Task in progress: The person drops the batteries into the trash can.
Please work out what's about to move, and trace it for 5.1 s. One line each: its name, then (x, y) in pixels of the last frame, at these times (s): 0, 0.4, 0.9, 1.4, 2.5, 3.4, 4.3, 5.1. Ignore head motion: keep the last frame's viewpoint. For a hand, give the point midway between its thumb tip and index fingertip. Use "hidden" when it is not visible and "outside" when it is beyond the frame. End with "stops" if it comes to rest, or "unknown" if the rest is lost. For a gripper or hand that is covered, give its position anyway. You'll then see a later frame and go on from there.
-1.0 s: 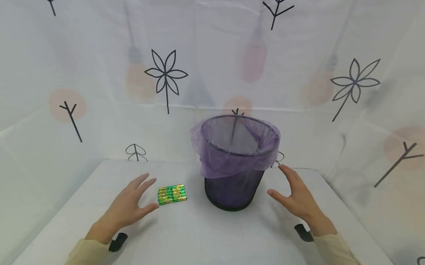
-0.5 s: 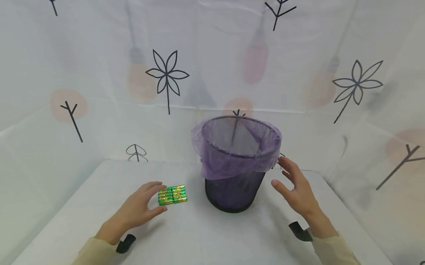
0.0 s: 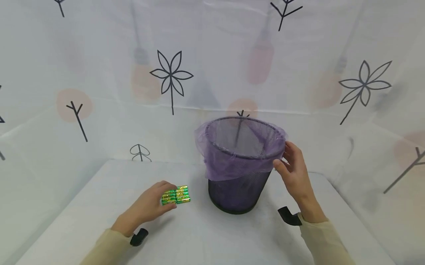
green and gold battery: (184, 201) (184, 201) (184, 201) (184, 201) (184, 202) (186, 203) (187, 201) (182, 173)
left hand: (181, 198) (185, 201) (186, 204) (189, 204) (190, 204) (193, 205) (191, 202) (186, 174)

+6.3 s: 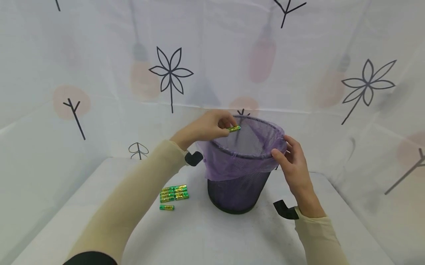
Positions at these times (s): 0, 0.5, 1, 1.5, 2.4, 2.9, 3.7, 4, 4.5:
green and gold battery: (234, 129) (242, 133) (241, 139) hidden hidden hidden hidden hidden hidden
left hand: (238, 130) (246, 135) (246, 140) (245, 138) (218, 133) (189, 170) (177, 204) (176, 208) (177, 212)

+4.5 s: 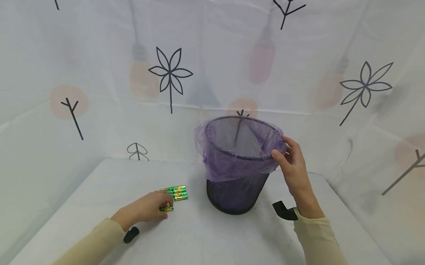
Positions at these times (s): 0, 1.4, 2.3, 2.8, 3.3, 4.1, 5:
green and gold battery: (167, 209) (171, 213) (191, 162) (212, 130) (233, 122) (239, 134) hidden
left hand: (176, 213) (178, 216) (196, 166) (216, 133) (237, 125) (245, 136) (245, 141)

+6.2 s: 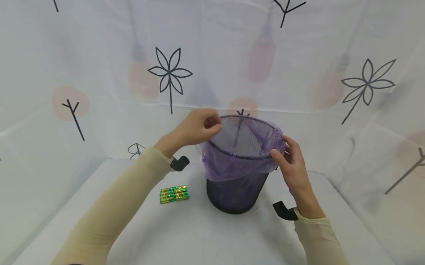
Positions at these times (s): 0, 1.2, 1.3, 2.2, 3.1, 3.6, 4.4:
left hand: (225, 127) (193, 194) (193, 196) (191, 199) (192, 200) (192, 202) (195, 205)

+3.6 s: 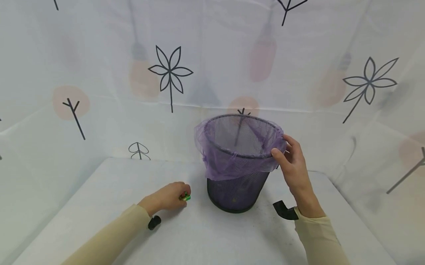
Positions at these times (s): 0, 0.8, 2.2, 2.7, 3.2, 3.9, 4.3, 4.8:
green and gold battery: (186, 199) (188, 201) (181, 181) (180, 150) (203, 124) (235, 131) (239, 135) (241, 139)
left hand: (193, 201) (196, 204) (187, 183) (187, 152) (209, 127) (242, 133) (246, 137) (247, 140)

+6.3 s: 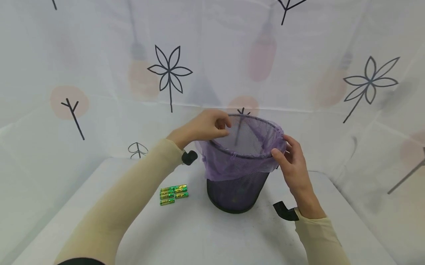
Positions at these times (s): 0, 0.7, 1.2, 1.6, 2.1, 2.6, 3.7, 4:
green and gold battery: (167, 202) (167, 202) (167, 202) (167, 202) (167, 202) (170, 204) (173, 209) (175, 204)
left hand: (235, 131) (197, 153) (189, 181) (182, 194) (178, 202) (177, 208) (180, 212) (181, 207)

